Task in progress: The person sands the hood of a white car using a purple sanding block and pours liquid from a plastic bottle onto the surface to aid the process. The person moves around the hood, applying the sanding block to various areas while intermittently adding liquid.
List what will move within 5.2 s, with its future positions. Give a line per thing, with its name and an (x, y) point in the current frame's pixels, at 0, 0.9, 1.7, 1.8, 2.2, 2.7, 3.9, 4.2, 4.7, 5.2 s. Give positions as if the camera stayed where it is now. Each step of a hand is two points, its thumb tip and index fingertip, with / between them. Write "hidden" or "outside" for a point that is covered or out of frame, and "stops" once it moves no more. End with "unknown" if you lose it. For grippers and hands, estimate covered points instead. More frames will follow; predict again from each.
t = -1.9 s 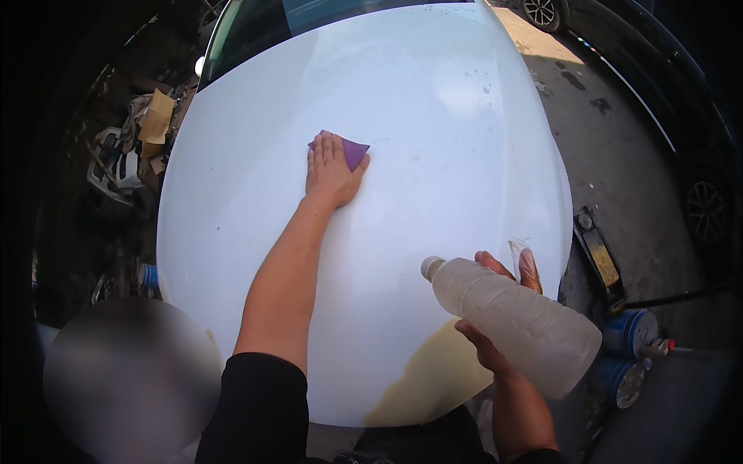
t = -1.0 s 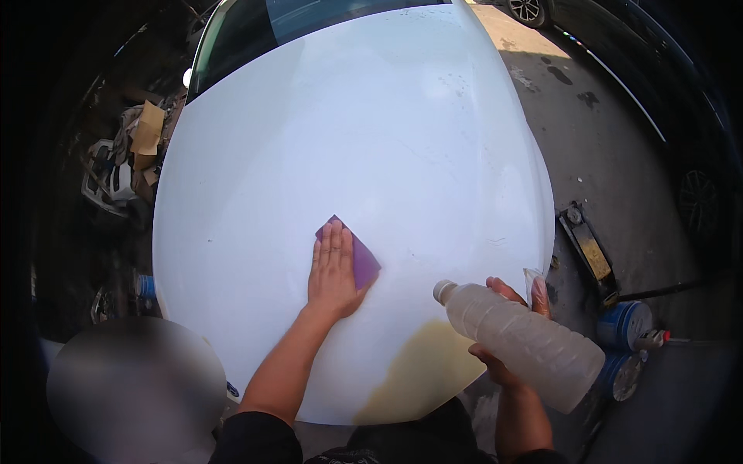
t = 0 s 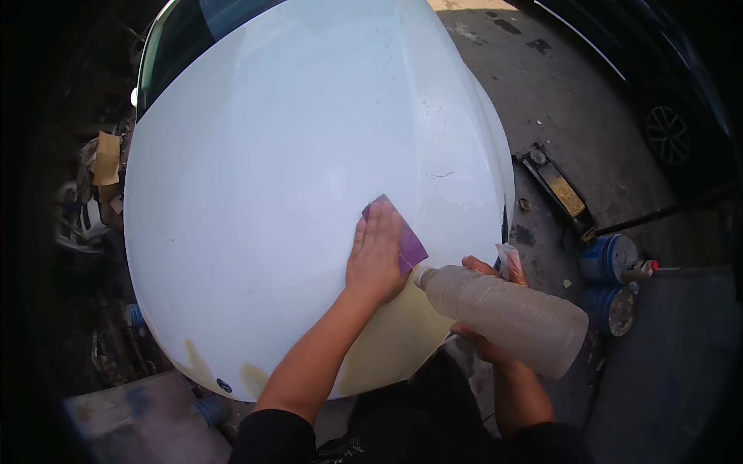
purple sanding block: (392, 237) (310, 281) (266, 310) (317, 313) (321, 369) (257, 336) (239, 364) (236, 359) (251, 366) (228, 354)
translucent plastic bottle: (505, 314) (404, 334) (342, 385) (345, 400) (362, 441) (333, 419) (207, 391) (206, 391) (209, 394) (215, 393)
left hand: (406, 255)/(386, 208) (329, 287)/(282, 266) (295, 313)/(251, 303) (339, 320)/(293, 299) (347, 370)/(302, 359) (278, 331)/(240, 329) (253, 355)/(226, 363) (260, 354)/(232, 363) (256, 354)/(233, 365) (232, 344)/(219, 360)
right hand: (456, 329)/(507, 250) (355, 364)/(379, 274) (315, 407)/(336, 319) (316, 416)/(338, 336) (335, 447)/(346, 389) (317, 440)/(317, 363) (215, 414)/(190, 357) (213, 414)/(189, 357) (218, 416)/(193, 358) (223, 416)/(197, 353)

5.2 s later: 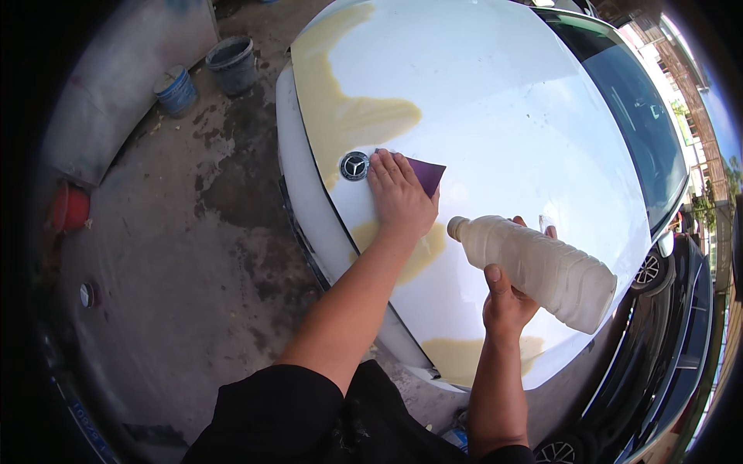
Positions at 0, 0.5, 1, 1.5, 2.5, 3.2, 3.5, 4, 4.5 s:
purple sanding block: (412, 176) (415, 166) (399, 215) (371, 200) (382, 224) (390, 137) (381, 136) (393, 167) (417, 190)
translucent plastic bottle: (536, 268) (542, 273) (533, 269) (532, 268) (532, 270) (528, 273) (526, 274) (519, 276) (516, 264)
left hand: (433, 187)/(394, 157) (435, 176)/(396, 149) (407, 231)/(382, 186) (404, 221)/(368, 179) (405, 243)/(375, 202) (416, 151)/(381, 126) (409, 150)/(374, 124) (409, 186)/(399, 140) (418, 203)/(442, 166)
right hand: (489, 265)/(548, 227) (501, 272)/(553, 235) (492, 272)/(544, 233) (489, 269)/(541, 229) (485, 272)/(538, 230) (483, 267)/(537, 240) (482, 268)/(536, 242) (475, 258)/(533, 245) (481, 227)/(540, 250)

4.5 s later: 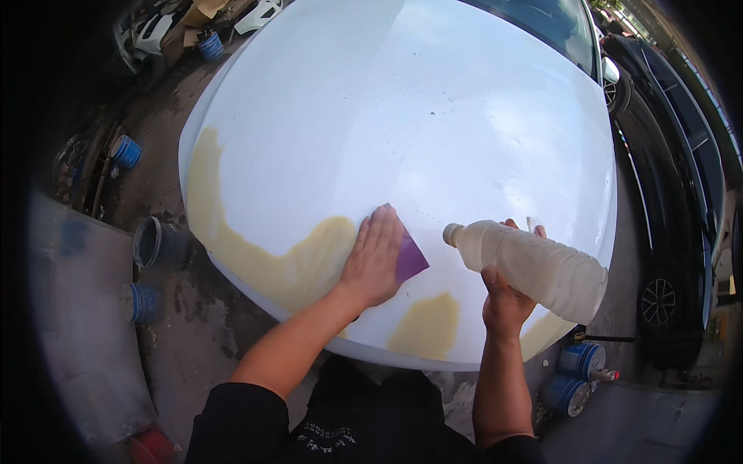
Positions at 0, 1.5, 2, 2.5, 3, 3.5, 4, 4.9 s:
purple sanding block: (395, 247) (340, 156) (314, 121) (378, 157) (410, 170) (338, 128) (317, 95) (468, 187)
translucent plastic bottle: (531, 267) (505, 235) (475, 232) (495, 260) (505, 268) (486, 259) (481, 265) (512, 291)
left hand: (404, 254)/(395, 209) (365, 171)/(342, 132) (339, 136)/(320, 105) (391, 176)/(381, 129) (415, 186)/(407, 140) (360, 146)/(344, 106) (348, 110)/(323, 81) (475, 206)/(474, 162)
right hand: (483, 268)/(538, 228) (457, 226)/(520, 204) (422, 220)/(499, 201) (444, 246)/(522, 233) (451, 250)/(525, 236) (433, 245)/(504, 224) (422, 245)/(501, 225) (469, 268)/(535, 258)

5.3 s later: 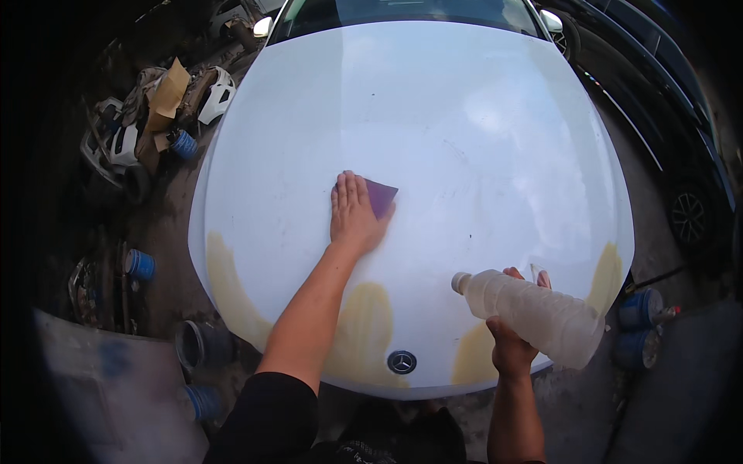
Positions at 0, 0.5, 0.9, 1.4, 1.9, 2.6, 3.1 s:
purple sanding block: (368, 197) (372, 203) (348, 213) (327, 228) (308, 239) (374, 294) (329, 310)
translucent plastic bottle: (531, 314) (527, 324) (532, 333) (537, 332) (526, 326) (482, 308) (479, 310)
left hand: (387, 208)/(350, 179) (392, 216)/(356, 186) (387, 225)/(347, 194) (366, 239)/(325, 211) (341, 239)/(299, 224) (396, 300)/(349, 265) (349, 302)/(309, 282)
right hand: (481, 319)/(538, 272) (473, 332)/(535, 280) (479, 337)/(540, 288) (482, 338)/(546, 286) (477, 337)/(536, 276) (431, 333)/(475, 259) (428, 336)/(468, 258)

